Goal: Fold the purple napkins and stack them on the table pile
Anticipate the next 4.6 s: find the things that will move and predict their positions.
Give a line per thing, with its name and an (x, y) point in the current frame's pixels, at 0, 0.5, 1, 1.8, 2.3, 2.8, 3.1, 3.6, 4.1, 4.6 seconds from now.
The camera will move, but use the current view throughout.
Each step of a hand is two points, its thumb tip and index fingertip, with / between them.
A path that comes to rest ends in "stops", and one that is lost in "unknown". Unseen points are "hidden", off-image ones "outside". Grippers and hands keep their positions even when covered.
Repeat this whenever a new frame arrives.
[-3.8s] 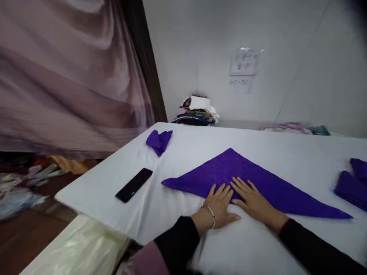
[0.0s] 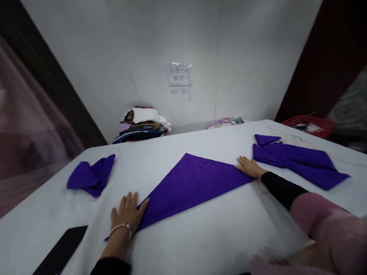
right hand: (231, 166)/(231, 159) (218, 214)/(210, 191) (253, 185)/(252, 171) (225, 213)/(216, 195) (225, 213)/(216, 195) (225, 214)/(216, 196) (225, 214)/(216, 195) (224, 212)/(215, 195) (224, 210)/(214, 194) (185, 195)/(181, 181)

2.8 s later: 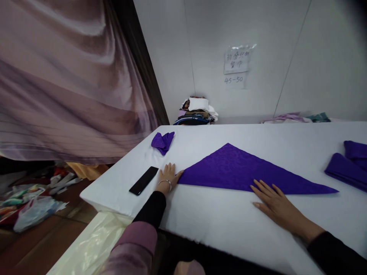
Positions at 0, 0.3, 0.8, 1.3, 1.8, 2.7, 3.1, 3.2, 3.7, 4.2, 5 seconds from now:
left hand: (184, 170)/(176, 164) (221, 174)/(215, 162) (201, 162)/(193, 157) unknown
right hand: (255, 205)/(249, 186) (254, 204)/(249, 186) (255, 203)/(249, 185) (255, 200)/(248, 184) (219, 173)/(218, 162) (229, 151)/(232, 145) (214, 156)/(214, 149) (218, 149)/(219, 144) (222, 173)/(219, 161) (265, 170)/(268, 160) (314, 187)/(322, 176)

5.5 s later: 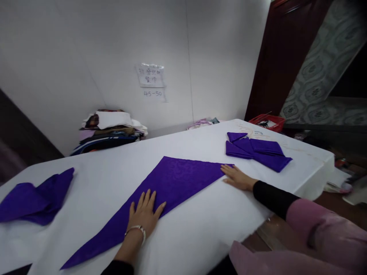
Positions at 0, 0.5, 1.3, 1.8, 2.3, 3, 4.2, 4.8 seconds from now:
left hand: (163, 204)/(155, 192) (165, 205)/(156, 194) (167, 207)/(158, 195) (162, 210)/(153, 197) (110, 235)/(96, 228) (149, 213)/(139, 201) (142, 215)/(141, 202) (143, 214)/(139, 201)
right hand: (224, 180)/(221, 169) (180, 240)/(169, 214) (220, 190)/(214, 176) (195, 219)/(185, 204) (194, 220)/(184, 204) (198, 209)/(189, 194) (219, 166)/(220, 166) (220, 163)/(219, 165)

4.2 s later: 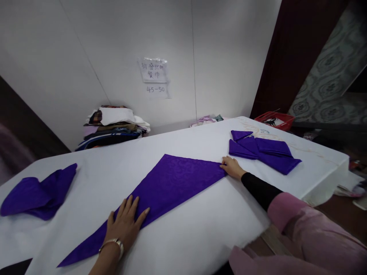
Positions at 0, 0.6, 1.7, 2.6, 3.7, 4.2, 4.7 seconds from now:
purple cloth napkin: (168, 183) (168, 183) (168, 183) (167, 188) (150, 173) (148, 173) (156, 146)
left hand: (141, 213)/(140, 200) (141, 212)/(138, 199) (143, 212)/(139, 198) (139, 199)/(133, 192) (127, 186)/(120, 186) (99, 218)/(94, 211) (148, 183)/(147, 170)
right hand: (221, 165)/(222, 166) (222, 163)/(221, 165) (186, 213)/(178, 192) (211, 167)/(210, 163) (193, 152)/(190, 149) (163, 205)/(153, 190) (141, 230)/(147, 181)

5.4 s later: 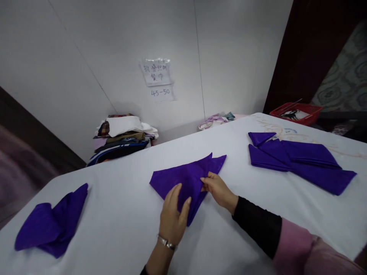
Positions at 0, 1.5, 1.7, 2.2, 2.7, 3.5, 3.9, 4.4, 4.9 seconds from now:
purple cloth napkin: (185, 182) (192, 178) (192, 177) (192, 177) (192, 177) (192, 176) (192, 176) (193, 175) (193, 179)
left hand: (187, 200)/(182, 184) (198, 209)/(200, 197) (198, 208)/(199, 196) (197, 208)/(199, 198) (196, 209)/(198, 200) (196, 209)/(197, 206) (195, 209)/(197, 208) (195, 209)/(197, 209) (193, 210)/(198, 211)
right hand: (200, 179)/(200, 180) (218, 156)/(220, 159) (220, 154)/(221, 158) (224, 157)/(223, 159) (225, 156)/(224, 157) (227, 155)/(226, 152) (224, 152)/(226, 153) (225, 154)/(225, 156) (224, 157)/(226, 158)

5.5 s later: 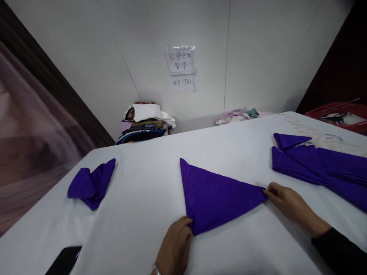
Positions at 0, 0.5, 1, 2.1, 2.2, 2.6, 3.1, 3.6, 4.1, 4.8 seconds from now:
left hand: (187, 235)/(192, 237) (196, 187)/(193, 175) (195, 174)/(187, 166) (224, 220)/(220, 196) unknown
right hand: (264, 191)/(270, 196) (264, 192)/(270, 196) (264, 190)/(269, 193) (267, 184)/(271, 188) (269, 184)/(271, 188) (264, 189)/(258, 186) (250, 204)/(238, 198) (268, 189)/(255, 183) (271, 195)/(257, 186) (268, 201)/(257, 196)

